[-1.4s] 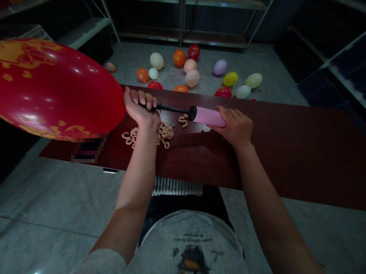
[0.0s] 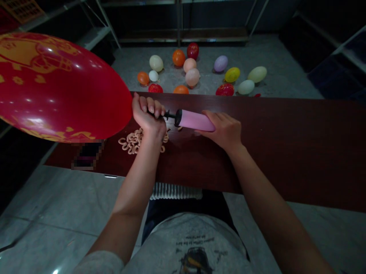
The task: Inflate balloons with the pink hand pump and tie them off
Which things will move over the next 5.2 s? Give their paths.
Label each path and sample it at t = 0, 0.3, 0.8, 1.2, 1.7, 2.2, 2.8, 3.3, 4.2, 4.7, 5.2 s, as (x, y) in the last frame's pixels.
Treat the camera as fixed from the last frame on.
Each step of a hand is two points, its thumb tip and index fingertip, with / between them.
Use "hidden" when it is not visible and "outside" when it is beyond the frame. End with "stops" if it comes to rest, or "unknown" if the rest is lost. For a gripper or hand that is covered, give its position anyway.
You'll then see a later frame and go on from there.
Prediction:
red balloon with gold print: (62, 88) (45, 104) (49, 109) (80, 91) (68, 104) (28, 106) (71, 92) (70, 107) (20, 45) (81, 11) outside
pink hand pump: (194, 120) (204, 118) (206, 120) (199, 123) (197, 119) (211, 115) (195, 123) (197, 119) (197, 119) (208, 93) (209, 65)
left hand: (137, 93)/(144, 111) (116, 92)/(128, 111) (117, 90)/(127, 111) (155, 92)/(160, 113) (135, 94)/(139, 110) (111, 91)/(122, 110) (147, 92)/(155, 114) (135, 96)/(140, 110) (144, 78)/(153, 105) (159, 47)/(161, 67) (79, 31)/(87, 55)
right hand: (196, 131)/(204, 113) (206, 126)/(215, 109) (205, 128)/(214, 114) (198, 132)/(206, 119) (198, 127)/(205, 112) (209, 124)/(217, 107) (193, 132)/(201, 118) (199, 128)/(206, 111) (195, 131)/(203, 116) (207, 107)/(219, 90) (210, 78)/(217, 63)

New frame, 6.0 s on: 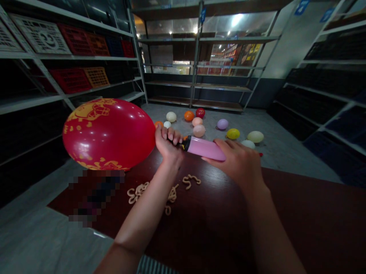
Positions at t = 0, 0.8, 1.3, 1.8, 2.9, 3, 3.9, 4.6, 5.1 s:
red balloon with gold print: (109, 135) (91, 132) (72, 146) (99, 132) (68, 154) (74, 151) (92, 137) (67, 141) (96, 134)
pink hand pump: (205, 148) (217, 149) (216, 148) (201, 148) (222, 147) (217, 147) (208, 148) (223, 147) (205, 149)
left hand: (161, 121)/(165, 138) (142, 122)/(141, 132) (138, 117)/(143, 134) (162, 123)/(162, 135) (132, 114)/(138, 136) (140, 116)/(147, 137) (147, 123)/(146, 134) (135, 116)/(140, 134) (161, 123)/(164, 138)
right hand: (206, 155)/(215, 144) (218, 155)/(222, 145) (213, 156)/(222, 142) (201, 157)/(211, 145) (219, 155)/(228, 140) (214, 155)/(224, 141) (212, 154)/(217, 141) (221, 154)/(229, 141) (203, 157)/(213, 144)

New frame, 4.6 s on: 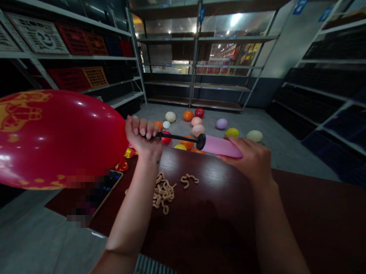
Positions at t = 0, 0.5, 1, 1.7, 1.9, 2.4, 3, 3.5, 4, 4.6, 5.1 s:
red balloon with gold print: (61, 140) (91, 134) (96, 134) (61, 149) (74, 123) (98, 124) (70, 129) (80, 131) (112, 133) (82, 133) (60, 133)
pink hand pump: (220, 146) (202, 148) (206, 148) (211, 147) (202, 148) (202, 148) (212, 148) (204, 149) (195, 149) (208, 149) (203, 147)
left hand: (132, 115)/(136, 133) (158, 122)/(161, 137) (147, 125)/(145, 133) (134, 118)/(140, 135) (151, 119)/(157, 138) (154, 123)/(154, 134) (129, 118)/(130, 131) (151, 119)/(156, 137) (160, 126)/(160, 136) (136, 125)/(137, 134) (136, 116)/(146, 131)
right hand: (218, 153)/(226, 140) (200, 156)/(210, 143) (208, 154)/(215, 142) (209, 155)/(218, 142) (200, 156)/(209, 142) (202, 155)/(210, 141) (213, 154)/(221, 141) (203, 156)/(210, 143) (196, 157)/(204, 144) (210, 155)/(216, 143) (204, 154)/(212, 141)

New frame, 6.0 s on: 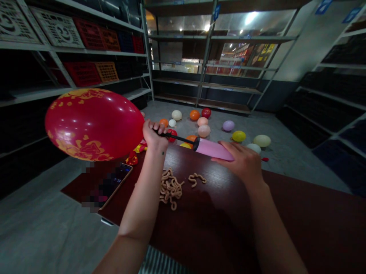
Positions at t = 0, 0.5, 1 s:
red balloon with gold print: (95, 125) (69, 119) (104, 118)
pink hand pump: (214, 149) (222, 148) (217, 148)
left hand: (151, 119)/(150, 128) (139, 111)/(144, 127) (173, 118)/(176, 134)
right hand: (215, 156)/(220, 143) (223, 155)/(228, 143) (216, 155)/(223, 143)

